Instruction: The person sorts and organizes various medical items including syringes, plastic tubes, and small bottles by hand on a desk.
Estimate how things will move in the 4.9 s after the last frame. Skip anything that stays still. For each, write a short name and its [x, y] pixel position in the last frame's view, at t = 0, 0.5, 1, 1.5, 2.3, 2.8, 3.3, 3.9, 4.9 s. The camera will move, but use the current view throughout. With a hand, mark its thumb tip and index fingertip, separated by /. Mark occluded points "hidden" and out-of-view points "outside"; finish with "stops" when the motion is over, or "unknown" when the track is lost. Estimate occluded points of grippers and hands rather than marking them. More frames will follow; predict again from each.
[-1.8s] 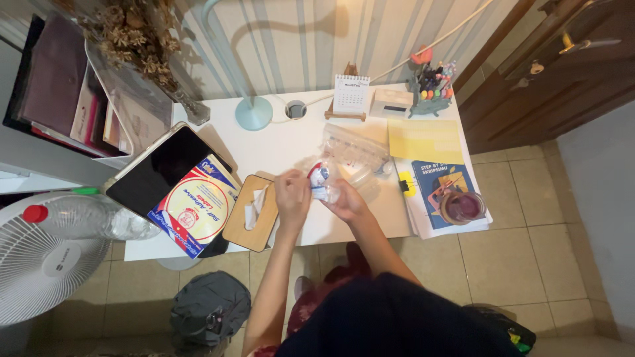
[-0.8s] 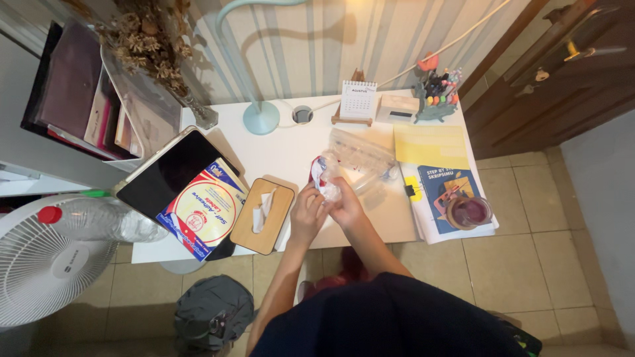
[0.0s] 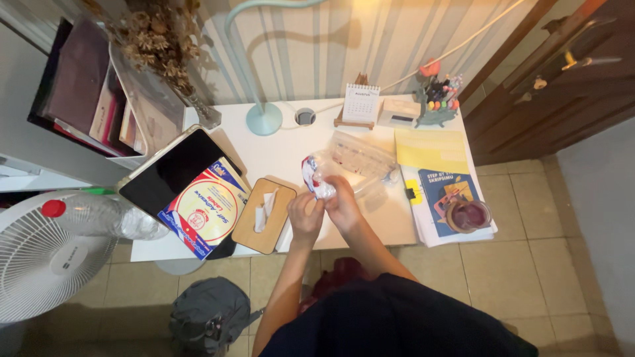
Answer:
clear plastic bag of small containers with red and blue label: [319, 178] [326, 173] [327, 172] [320, 176] [311, 182] [309, 182] [305, 182] [305, 188] [300, 193]
left hand: [322, 201]/[321, 199] [302, 180]/[304, 163] [301, 180]/[302, 180] [299, 171]/[304, 165] [302, 168]/[320, 158] [289, 167]/[302, 155] [284, 168]/[298, 157] [282, 174]/[300, 159] [276, 180]/[296, 164]
right hand: [329, 178]/[331, 176] [332, 180]/[348, 152] [335, 188]/[345, 142] [331, 196]/[331, 145] [324, 197]/[314, 152] [320, 199]/[321, 152] [331, 183]/[331, 177] [333, 183]/[332, 181] [328, 189]/[327, 184]

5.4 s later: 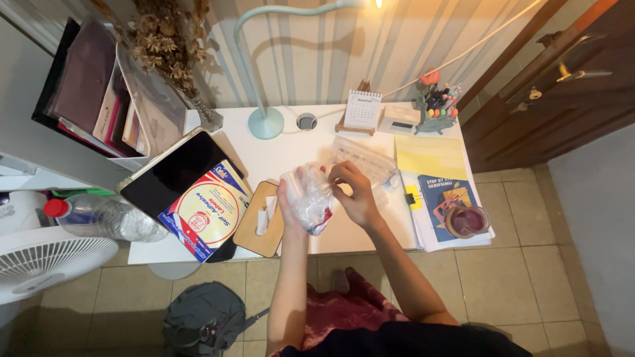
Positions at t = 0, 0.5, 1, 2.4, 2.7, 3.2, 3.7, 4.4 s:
clear plastic bag of small containers with red and blue label: [310, 198] [315, 199] [320, 199] [340, 192] [342, 196] [347, 201] [344, 208] [334, 206]
left hand: [280, 180]/[301, 169] [283, 180]/[308, 171] [291, 182]/[315, 173] [320, 196]/[320, 181] [320, 192]/[319, 188] [338, 199]/[337, 189] [338, 204]/[339, 189] [334, 206]/[332, 194]
right hand: [334, 188]/[333, 182] [341, 190]/[338, 185] [339, 176]/[334, 181] [358, 171]/[339, 165] [359, 177]/[341, 167] [360, 180]/[343, 170] [352, 188]/[338, 178] [345, 189]/[331, 176]

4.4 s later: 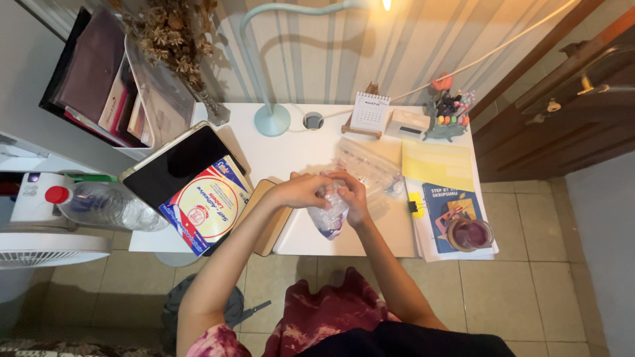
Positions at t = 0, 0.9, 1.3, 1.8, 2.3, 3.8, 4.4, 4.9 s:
clear plastic bag of small containers with red and blue label: [329, 208] [335, 199] [323, 198] [323, 202] [322, 205] [318, 216] stops
left hand: [329, 208]/[328, 196] [339, 186]/[318, 157] [301, 177]/[321, 165] [308, 182]/[319, 168] [311, 191]/[318, 172] [303, 200]/[311, 179] [291, 202]/[315, 180] [288, 202]/[320, 181]
right hand: [340, 192]/[328, 178] [354, 182]/[340, 172] [341, 187]/[332, 187] [338, 193]/[327, 193] [338, 210]/[336, 200] [347, 216]/[346, 210] [351, 209]/[347, 203] [343, 198]/[345, 196]

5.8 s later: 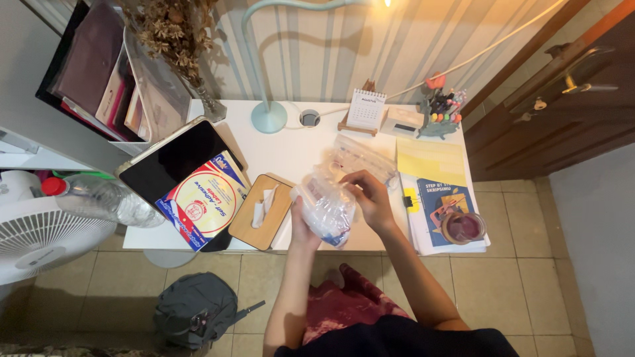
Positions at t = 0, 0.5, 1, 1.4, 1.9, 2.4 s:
clear plastic bag of small containers with red and blue label: [326, 209] [335, 217] [326, 198] [327, 196] [317, 195] [305, 195]
left hand: [298, 197]/[316, 183] [322, 198]/[325, 180] [312, 197]/[312, 178] [299, 202]/[306, 182] [291, 198]/[300, 171] [313, 203]/[287, 178]
right hand: [348, 188]/[347, 183] [347, 191]/[351, 184] [349, 196]/[344, 166] [338, 193]/[337, 167] [328, 184]/[331, 165] [317, 185]/[317, 180]

